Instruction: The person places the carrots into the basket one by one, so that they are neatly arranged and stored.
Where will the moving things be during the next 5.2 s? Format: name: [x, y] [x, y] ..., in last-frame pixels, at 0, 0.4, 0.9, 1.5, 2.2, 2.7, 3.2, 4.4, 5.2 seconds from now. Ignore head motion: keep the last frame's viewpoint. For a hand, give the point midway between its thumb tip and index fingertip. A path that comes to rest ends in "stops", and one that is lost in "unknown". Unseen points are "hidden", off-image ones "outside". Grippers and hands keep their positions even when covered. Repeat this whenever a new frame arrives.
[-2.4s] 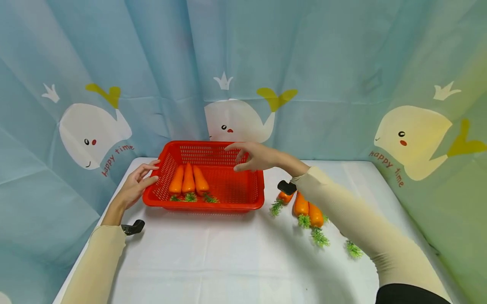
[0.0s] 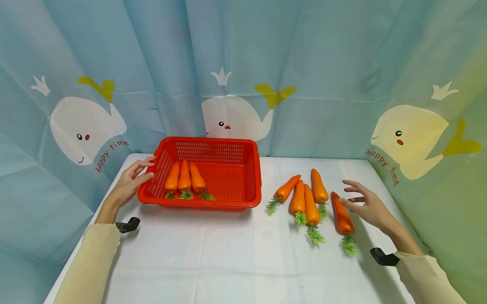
orange carrot with green leaves: [342, 217] [342, 217] [343, 217] [343, 217] [351, 209] [357, 180] [357, 168] [271, 150] [221, 165]
right hand: [351, 192] [348, 205] [347, 209] [348, 208] [355, 200] [365, 170] [367, 160] [278, 141] [225, 159]

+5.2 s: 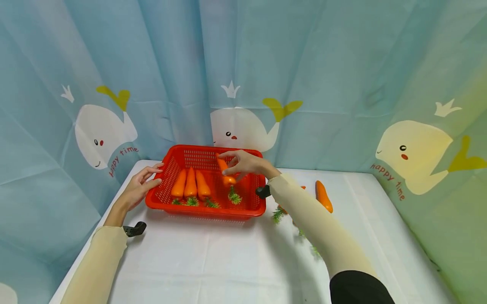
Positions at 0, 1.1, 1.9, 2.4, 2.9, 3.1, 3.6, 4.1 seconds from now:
orange carrot with green leaves: [227, 172] [214, 185] stops
right hand: [231, 166] [217, 178] [217, 181] [222, 174] [229, 159] [236, 154] [261, 148] [290, 148]

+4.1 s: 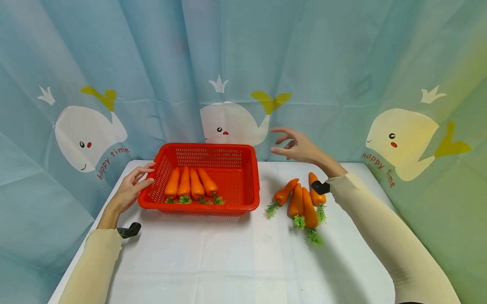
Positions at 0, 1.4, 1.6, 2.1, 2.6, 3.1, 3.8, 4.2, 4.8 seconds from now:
orange carrot with green leaves: [317, 191] [317, 191] [317, 191] [315, 189] [314, 187] [315, 187] [317, 188] [322, 187] [328, 167]
right hand: [281, 141] [326, 171] [326, 176] [324, 183] [322, 184] [322, 184] [322, 183] [326, 181] [341, 162]

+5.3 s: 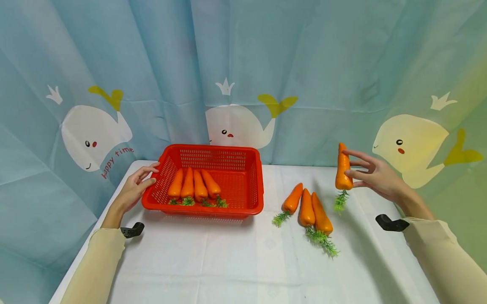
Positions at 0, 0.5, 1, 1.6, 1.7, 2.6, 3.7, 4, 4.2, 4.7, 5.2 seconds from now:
orange carrot with green leaves: [343, 169] [337, 169] [312, 159] [268, 155] [261, 156] [225, 172] [224, 185] stops
right hand: [356, 163] [348, 163] [320, 153] [275, 149] [267, 150] [229, 166] [227, 179] [226, 179] [226, 179] [226, 179] [226, 163]

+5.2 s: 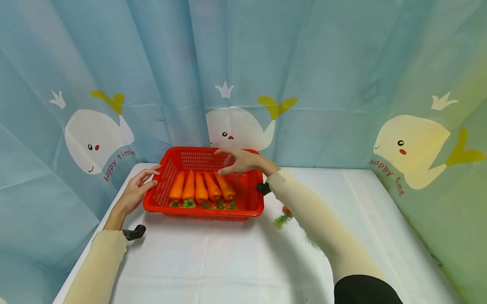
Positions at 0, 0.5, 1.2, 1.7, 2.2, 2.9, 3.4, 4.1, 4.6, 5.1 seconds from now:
right hand: [226, 164] [244, 150] [294, 163] [323, 177] [330, 191] [328, 204] [326, 210] stops

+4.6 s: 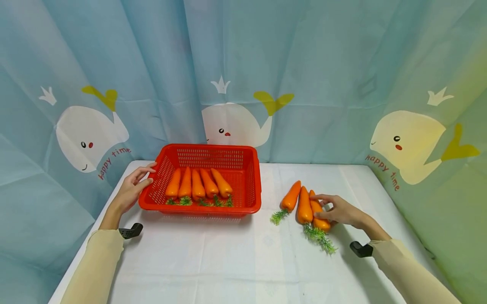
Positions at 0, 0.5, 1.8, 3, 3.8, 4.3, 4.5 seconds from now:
orange carrot with green leaves: [319, 213] [323, 211] [315, 167] [205, 163] [183, 177] [177, 181] [177, 181]
right hand: [323, 207] [326, 205] [324, 160] [210, 157] [188, 169] [186, 176] [187, 176]

